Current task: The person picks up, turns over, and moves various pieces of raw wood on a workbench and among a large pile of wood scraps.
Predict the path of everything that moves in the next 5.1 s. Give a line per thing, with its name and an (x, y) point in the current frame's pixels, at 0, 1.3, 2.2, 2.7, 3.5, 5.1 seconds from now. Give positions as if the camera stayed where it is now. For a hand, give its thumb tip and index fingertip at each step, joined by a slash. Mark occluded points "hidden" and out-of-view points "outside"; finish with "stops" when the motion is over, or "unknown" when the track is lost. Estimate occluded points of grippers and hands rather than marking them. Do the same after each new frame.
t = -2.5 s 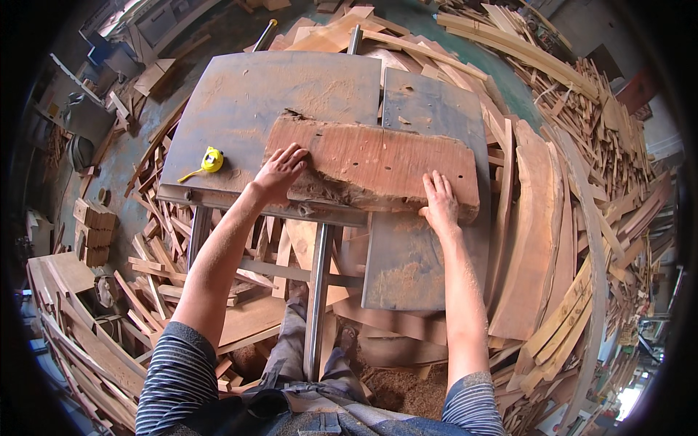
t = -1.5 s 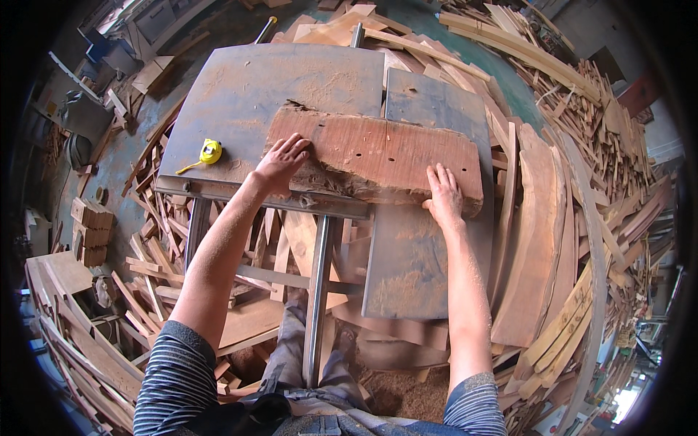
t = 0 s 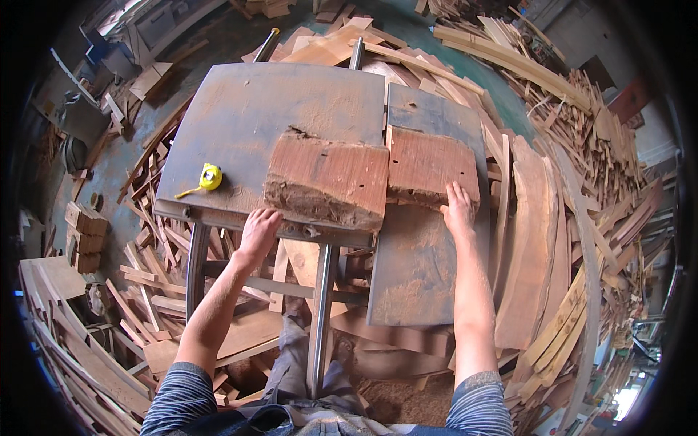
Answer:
longer reddish wood slab with bark edge: (327, 180) (310, 318) (310, 318) (307, 316) (309, 317) (301, 295)
squarish reddish wood slab with bark edge: (432, 170) (423, 183) (426, 308) stops
grey metal sliding saw table: (278, 140) (266, 249) (259, 282) stops
left hand: (278, 224)/(278, 218) (267, 377)/(269, 366) (252, 350)/(246, 339) (267, 322)/(251, 311) (271, 323)/(258, 314) (282, 325)/(271, 303)
right hand: (444, 209)/(450, 185) (442, 159)/(446, 149) (445, 344)/(452, 342) (423, 343)/(417, 339) (352, 351)/(359, 349) (364, 329)/(362, 310)

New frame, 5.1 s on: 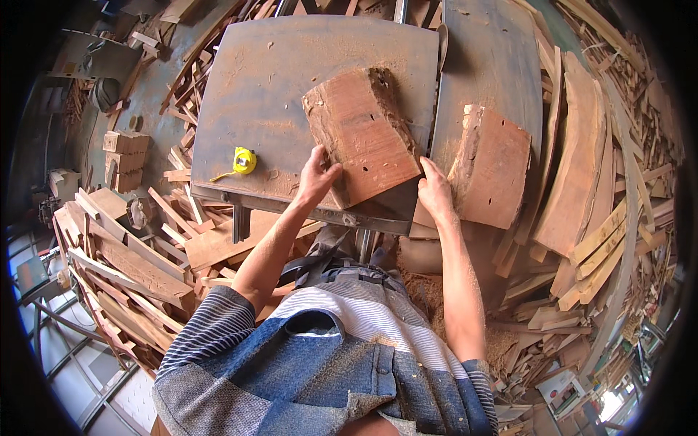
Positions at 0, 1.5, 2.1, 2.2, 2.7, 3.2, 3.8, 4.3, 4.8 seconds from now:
longer reddish wood slab with bark edge: (362, 136) (379, 174) (381, 183) (381, 182) (380, 180) (380, 182) (387, 151) (395, 114) (397, 112)
grey metal sliding saw table: (311, 114) (311, 114) (311, 114) (311, 114) (311, 114) (317, 126) (320, 100) (320, 71) (325, 70)
left hand: (339, 168)/(328, 147) (347, 193)/(337, 183) (340, 213)/(330, 200) (340, 212)/(330, 198) (339, 211)/(329, 195) (339, 238)/(342, 211) (349, 210)/(355, 178) (358, 170)/(366, 137) (361, 168)/(361, 129)
right hand: (426, 178)/(425, 157) (407, 226)/(423, 219) (397, 241)/(418, 232) (397, 241)/(418, 232) (397, 238)/(414, 233) (397, 251)/(390, 258) (383, 211)/(376, 218) (387, 162)/(378, 169) (389, 163)/(383, 173)

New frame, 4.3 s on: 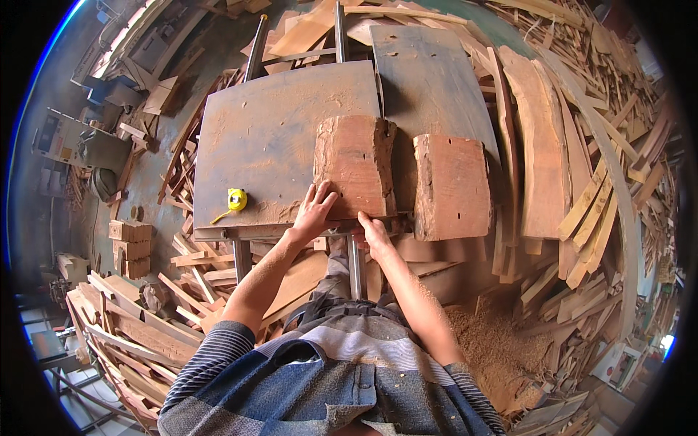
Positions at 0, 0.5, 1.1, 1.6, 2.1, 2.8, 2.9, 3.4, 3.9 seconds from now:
right hand: (359, 211)/(355, 220) (361, 211)/(360, 222) (399, 209)/(405, 204) (409, 210)/(411, 208) (404, 212)/(410, 207) (404, 214)/(407, 212) (403, 214)/(406, 210) (409, 221)/(410, 212) (367, 218)/(362, 198)

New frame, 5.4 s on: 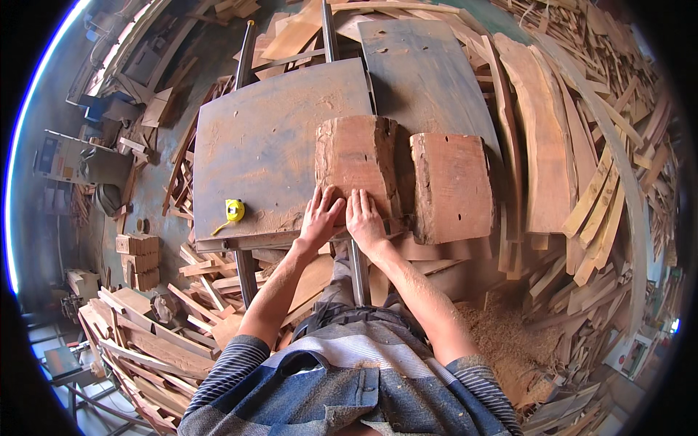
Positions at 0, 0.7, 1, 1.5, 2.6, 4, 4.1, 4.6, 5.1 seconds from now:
longer reddish wood slab with bark edge: (357, 169) (355, 155) (353, 151) (353, 145) (348, 111) (342, 74) (341, 71) (343, 88) (349, 151)
grey metal sliding saw table: (284, 153) (283, 143) (282, 139) (284, 133) (287, 108) (285, 82) (284, 79) (281, 94) (282, 139)
left hand: (343, 226)/(342, 200) (340, 214)/(340, 187) (339, 210)/(339, 182) (338, 202)/(338, 174) (332, 167)/(332, 139) (331, 119)/(331, 93) (331, 115)/(331, 90) (335, 136)/(337, 110) (341, 211)/(342, 184)
right hand: (352, 215)/(352, 196) (349, 201)/(350, 182) (349, 196)/(348, 179) (348, 189)/(348, 171) (341, 152)/(341, 136) (342, 104)/(341, 90) (342, 100)/(341, 86) (347, 121)/(347, 106) (355, 199)/(353, 180)

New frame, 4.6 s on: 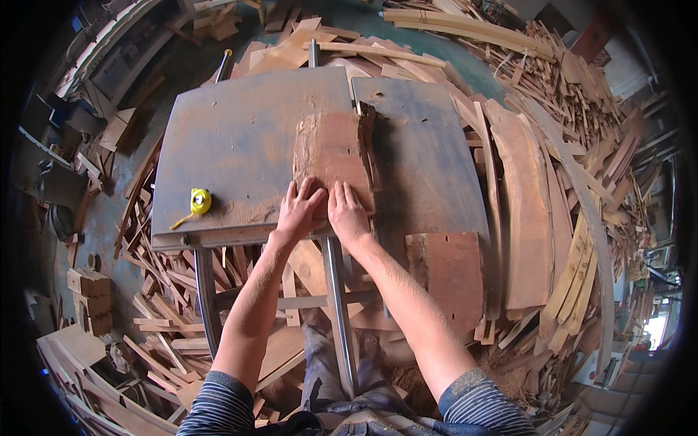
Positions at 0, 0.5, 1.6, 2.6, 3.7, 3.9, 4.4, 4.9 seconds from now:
longer reddish wood slab with bark edge: (333, 163) (343, 254) (347, 354) (267, 364) (304, 367) (330, 350) (359, 332) (424, 360)
grey metal sliding saw table: (255, 156) (255, 217) (263, 269) stops
left hand: (319, 221)/(324, 191) (327, 307)/(329, 282) (340, 393)/(317, 348) (257, 369)/(236, 351) (334, 392)/(304, 381) (354, 388)/(332, 371) (322, 350)/(306, 335) (342, 363)/(322, 339)
right hand: (334, 206)/(335, 187) (343, 298)/(342, 279) (351, 382)/(370, 351) (363, 372)/(359, 357) (364, 374)/(358, 363) (361, 384)/(356, 361) (377, 369)/(378, 348) (425, 383)/(416, 362)

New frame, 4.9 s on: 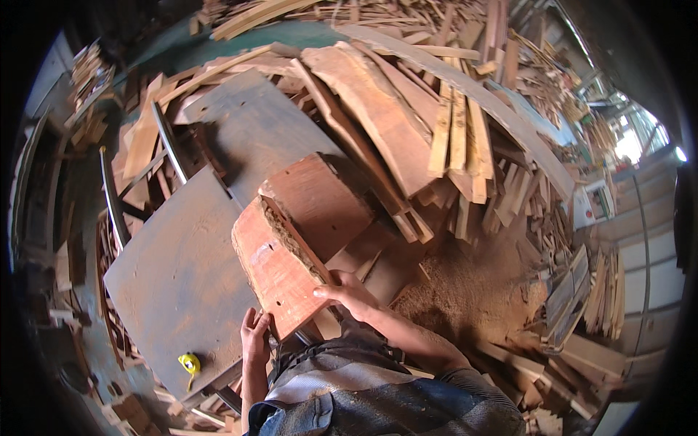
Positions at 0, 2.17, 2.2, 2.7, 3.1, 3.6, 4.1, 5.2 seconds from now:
longer reddish wood slab with bark edge: (281, 265) (393, 87) (393, 87) (397, 90) (387, 156) (421, 313) (420, 344) hidden
left hand: (266, 315)/(253, 309) (348, 213)/(324, 194) (348, 213)/(324, 194) (346, 219)/(325, 200) (332, 209)/(315, 191) (323, 200)/(310, 184) (331, 224)/(318, 207) (294, 302)/(278, 293)
right hand: (316, 291)/(313, 280) (384, 123)/(379, 132) (384, 119)/(379, 128) (393, 103)/(390, 108) (386, 182)/(371, 184) (413, 334)/(406, 332) (418, 356)/(409, 354) (366, 208)/(363, 212)

